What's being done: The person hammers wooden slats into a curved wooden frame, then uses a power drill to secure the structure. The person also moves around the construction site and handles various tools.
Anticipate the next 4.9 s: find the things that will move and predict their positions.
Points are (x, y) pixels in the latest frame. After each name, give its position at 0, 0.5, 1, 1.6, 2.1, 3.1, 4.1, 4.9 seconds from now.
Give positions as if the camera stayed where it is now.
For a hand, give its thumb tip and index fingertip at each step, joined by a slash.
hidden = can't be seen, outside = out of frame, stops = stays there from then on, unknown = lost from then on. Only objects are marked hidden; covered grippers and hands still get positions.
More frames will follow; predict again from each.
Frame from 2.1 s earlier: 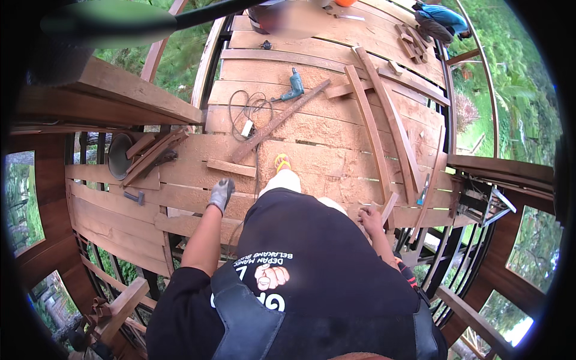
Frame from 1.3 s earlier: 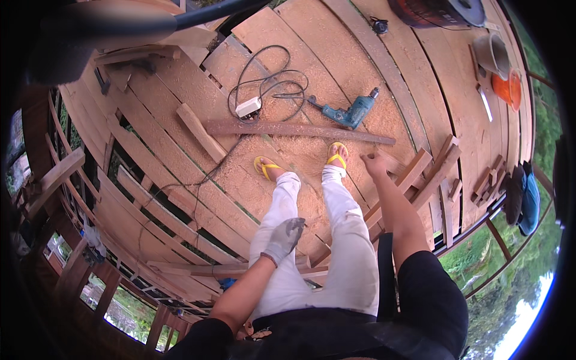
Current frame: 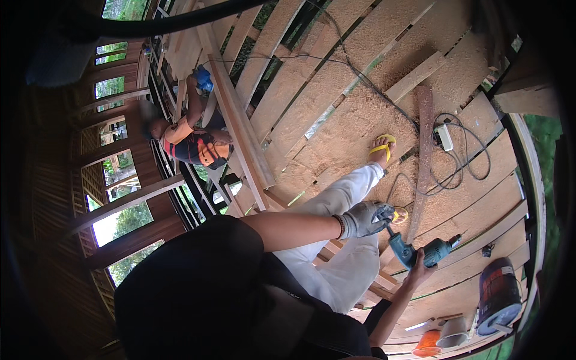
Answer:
teal electric drill: (432, 253) (378, 301) outside (286, 347) (292, 330) outside outside outside
black drill power cord: (455, 166) (460, 187) (466, 249) (458, 266) (467, 250) (460, 270) (460, 267) outside
left hand: (386, 226)/(389, 211) (393, 244)/(421, 260) (375, 337)/(398, 340) (299, 282)/(299, 292) (297, 280)/(278, 289) unknown
right hand: (422, 248)/(431, 254) (346, 317)/(389, 304) (330, 343)/(358, 341) (325, 337)/(338, 331) (322, 321)/(338, 321) (327, 339)/(353, 355) outside/(373, 354) outside

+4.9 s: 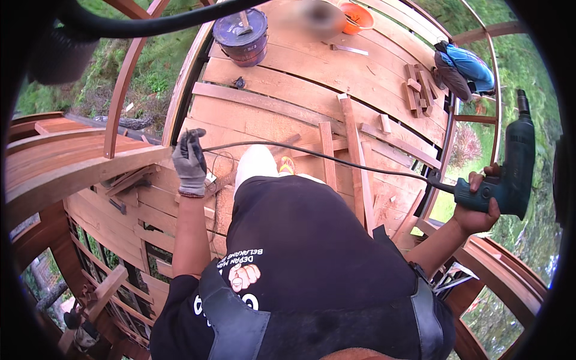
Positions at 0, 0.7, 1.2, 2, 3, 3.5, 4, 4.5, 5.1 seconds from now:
teal electric drill: (515, 166) (410, 55) outside outside (344, 6) (348, 5) outside outside (359, 20)
large twist drill bit: hidden hidden hidden hidden (352, 24) (360, 14) outside hidden hidden
black drill power cord: (306, 151) (306, 87) hidden hidden (344, 18) (345, 12) outside (317, 5) outside
left hand: (194, 136)/(202, 132) (249, 90)/(252, 99) outside outside (335, 1)/(339, 15) outside/(337, 10) outside outside (370, 23)/(358, 25)
right hand: (493, 201)/(499, 164) (409, 78)/(405, 76) (341, 10)/(338, 5) outside (353, 23)/(353, 27) (367, 11)/(365, 13) outside outside (335, 8)/(331, 15)

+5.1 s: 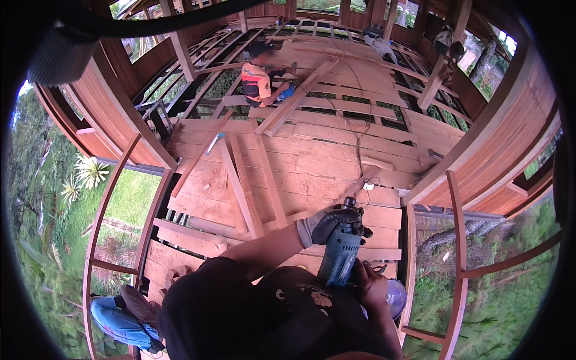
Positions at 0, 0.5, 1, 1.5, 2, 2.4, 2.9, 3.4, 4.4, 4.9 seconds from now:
teal electric drill: (341, 254) (338, 271) (360, 276) (368, 276) (355, 263) (344, 257) (344, 273) (343, 273) (306, 265) (202, 223)
large twist drill bit: hidden hidden hidden (419, 255) (374, 224) (328, 173) (326, 188) (320, 188) (264, 187) (137, 173)
black drill power cord: (382, 266) (373, 254) (371, 233) (369, 229) (373, 232) (377, 235) (390, 243) (388, 248) (376, 221) (360, 188)
left hand: (356, 216)/(359, 218) (348, 244)/(349, 248) (367, 286)/(366, 277) (379, 283)/(376, 272) (371, 265)/(371, 256) (351, 229)/(349, 230) (350, 247)/(344, 250) (349, 240)/(345, 245) (270, 233)/(287, 223) (151, 195)/(158, 186)
right hand: (348, 283)/(356, 261) (361, 277)/(353, 265) (387, 265)/(388, 248) (431, 240)/(400, 255) (378, 251)/(378, 213) (345, 276)/(360, 248) (344, 281)/(357, 260) (355, 277)/(361, 262) (357, 247)/(380, 227) (447, 214)/(438, 216)

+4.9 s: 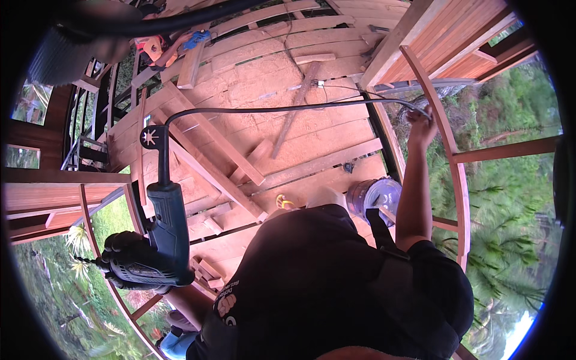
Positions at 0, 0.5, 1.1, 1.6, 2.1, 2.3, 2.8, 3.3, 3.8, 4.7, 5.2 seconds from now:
teal electric drill: (162, 250) (172, 178) (134, 64) (196, 16) (215, 3) (218, 2) (224, 0) outside outside (166, 13) (179, 14)
large twist drill bit: (88, 261) (107, 171) (89, 75) hidden hidden hidden hidden hidden hidden hidden hidden
black drill power cord: (306, 106) (348, 60) (329, 25) (351, 29) (357, 22) (356, 18) (360, 5) (370, 9) (431, 27) outside outside
left hand: (111, 264)/(107, 256) (141, 164)/(128, 158) (102, 68)/(114, 57) (175, 8)/(182, 7) outside outside outside outside outside (136, 14)/(147, 3) (154, 10)/(159, 10)
right hand: (426, 109)/(415, 113) (490, 63)/(482, 69) (452, 34)/(450, 42) (454, 36)/(454, 39) (452, 37)/(454, 34) (447, 22)/(449, 22) (435, 7)/(435, 9) (441, 29)/(438, 30) (482, 57)/(482, 61) outside outside

